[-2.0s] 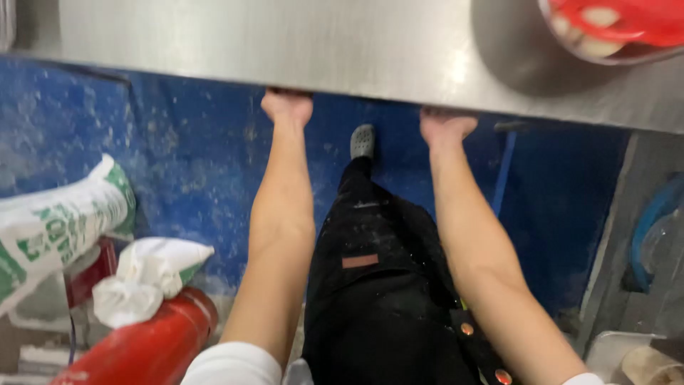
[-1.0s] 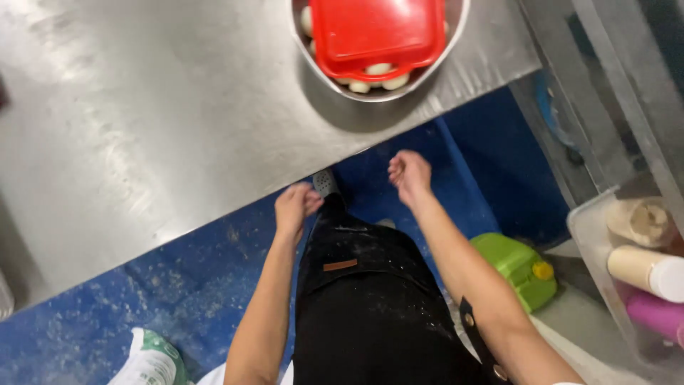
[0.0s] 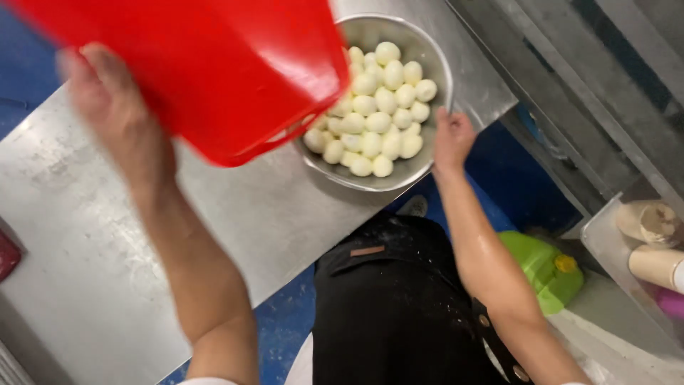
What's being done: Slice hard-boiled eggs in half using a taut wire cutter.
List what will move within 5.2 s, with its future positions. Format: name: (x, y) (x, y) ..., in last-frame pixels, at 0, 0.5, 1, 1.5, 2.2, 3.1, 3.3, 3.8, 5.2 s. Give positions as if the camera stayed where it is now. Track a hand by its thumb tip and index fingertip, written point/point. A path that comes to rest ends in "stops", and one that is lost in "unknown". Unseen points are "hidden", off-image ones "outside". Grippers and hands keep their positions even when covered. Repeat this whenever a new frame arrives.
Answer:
red plastic tray: (208, 53) (274, 152) (310, 138) stops
steel bowl of peeled eggs: (374, 104) (439, 92) stops
peeled boiled egg: hidden hidden hidden hidden (559, 184) outside outside outside outside
left hand: (109, 53)/(122, 48) (307, 193)/(311, 173) (352, 156)/(349, 142) (459, 161)/(471, 131) (557, 185)/(564, 164) outside outside outside outside
right hand: (441, 106)/(442, 121) (515, 99)/(514, 95) (515, 106)/(516, 96) (539, 189)/(550, 179) outside outside outside outside outside

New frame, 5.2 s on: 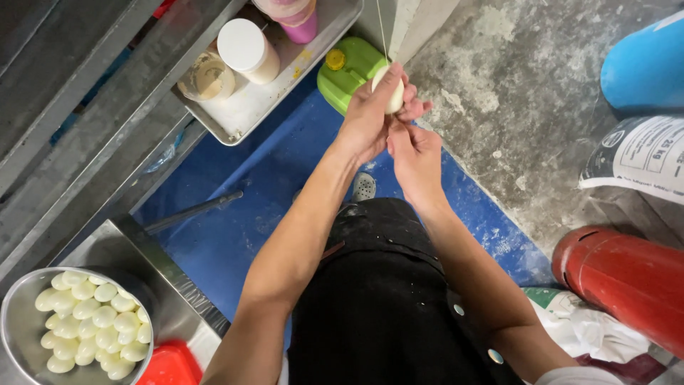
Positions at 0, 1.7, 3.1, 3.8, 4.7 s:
thin white cutting wire: (382, 37) hidden (392, 66) (389, 61) hidden
peeled boiled egg: (389, 90) outside stops
peeled boiled egg: hidden hidden (411, 119) (392, 120) (369, 135)
left hand: (394, 66)/(405, 86) (116, 323)/(92, 327) (395, 108)/(412, 102) (377, 90)/(403, 103) (375, 111)/(395, 101)
right hand: (396, 123)/(389, 148) (304, 96)/(293, 92) (413, 140)/(404, 160) (415, 139)/(409, 163) (389, 147)/(389, 168)

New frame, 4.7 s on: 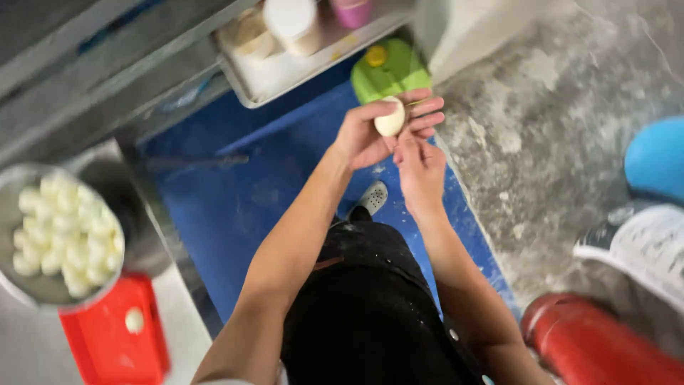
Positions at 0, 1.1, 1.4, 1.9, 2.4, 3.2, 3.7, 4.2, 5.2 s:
peeled boiled egg: (389, 117) (116, 314) stops
peeled boiled egg: hidden hidden hidden (235, 167) (413, 123) (395, 119) (416, 121) (404, 122) (111, 328)
left hand: (402, 94)/(424, 91) (106, 259)/(85, 254) (123, 235)/(105, 235) (235, 161)/(240, 151) (403, 110)/(421, 109) (385, 88)/(411, 104) (420, 101)/(431, 114) (412, 103)/(424, 115) (122, 317)/(103, 324)
right hand: (404, 138)/(399, 159) (377, 80)/(362, 75) (370, 103)/(367, 115) (389, 134)/(382, 141) (412, 152)/(400, 172) (410, 154)/(401, 177) (413, 155)/(400, 175) (405, 149)/(396, 170) (324, 80)/(324, 95)

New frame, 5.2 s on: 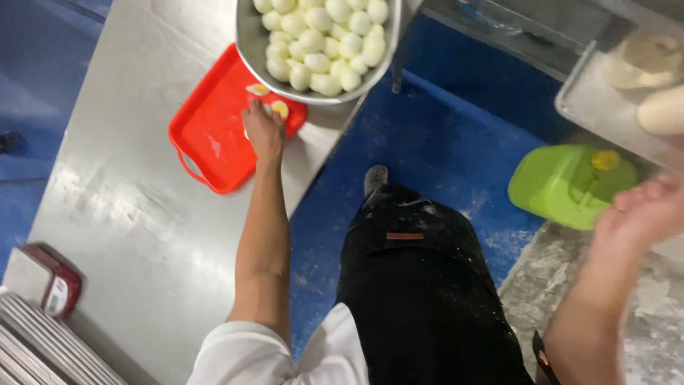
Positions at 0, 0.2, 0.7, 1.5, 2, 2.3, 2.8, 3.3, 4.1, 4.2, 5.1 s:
peeled boiled egg: (260, 111) (252, 115) (233, 123) stops
peeled boiled egg: hidden hidden hidden (680, 284) outside outside outside outside (312, 125) (255, 120) (248, 134)
left hand: (275, 113)/(258, 100) (255, 70)/(241, 58) (319, 50)/(309, 29) outside outside outside outside outside (320, 124)/(308, 113) (268, 121)/(252, 105) (317, 70)/(296, 53)
right hand: outside/(669, 185) (667, 196)/(650, 200) (680, 230)/(654, 229) outside/(658, 329) outside/(656, 324) outside/(646, 326) outside/(652, 333) (676, 315)/(638, 313) (659, 205)/(637, 215) (670, 192)/(646, 202) (636, 247)/(612, 249)

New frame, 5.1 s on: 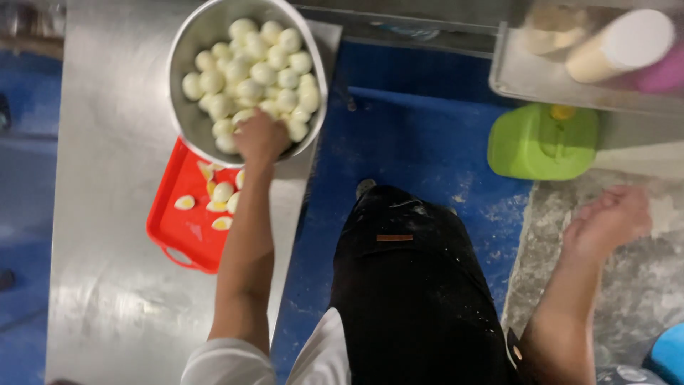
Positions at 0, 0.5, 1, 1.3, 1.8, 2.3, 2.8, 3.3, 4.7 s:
peeled boiled egg: hidden (532, 135) outside outside outside outside (500, 162) (207, 191) (161, 194)
left hand: (281, 122)/(256, 114) (541, 113)/(550, 127) outside outside outside outside (527, 155)/(520, 154) (211, 188)/(190, 187) (655, 189)/(660, 201)
right hand: (637, 188)/(616, 197) (662, 229)/(633, 231) outside/(678, 266) outside/(672, 264) outside/(675, 275) outside (641, 196)/(616, 207) (634, 133)/(620, 146) (663, 256)/(627, 260)

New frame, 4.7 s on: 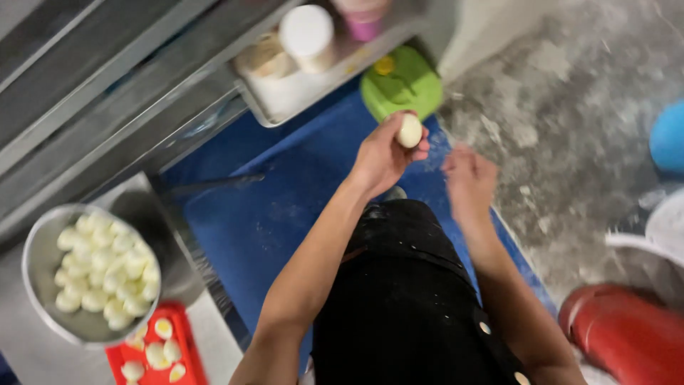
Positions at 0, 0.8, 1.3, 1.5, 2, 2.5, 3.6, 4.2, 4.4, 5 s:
thin white cutting wire: hidden (458, 36) (468, 41) (456, 42) hidden hidden hidden (447, 68) (446, 59) (451, 59)
peeled boiled egg: (409, 130) (478, 116) (484, 114) (478, 116) (350, 152) (141, 374) outside hidden hidden hidden
peeled boiled egg: hidden hidden hidden hidden hidden hidden (289, 174) (450, 136) (452, 130) (435, 141)
left hand: (398, 114)/(416, 115) (450, 85)/(476, 109) (482, 93)/(491, 112) (486, 101)/(485, 118) (362, 132)/(366, 130) (163, 354)/(148, 367) (268, 168)/(287, 162) (441, 119)/(458, 121) (442, 113)/(461, 131) (432, 112)/(451, 132)
right hand: (461, 146)/(447, 167) (473, 147)/(461, 173) (470, 151)/(455, 174) (456, 146)/(444, 165) (399, 132)/(395, 156) (362, 101)/(358, 110) (413, 154)/(404, 166) (455, 163)/(439, 180) (452, 161)/(440, 182) (459, 170)/(444, 193)

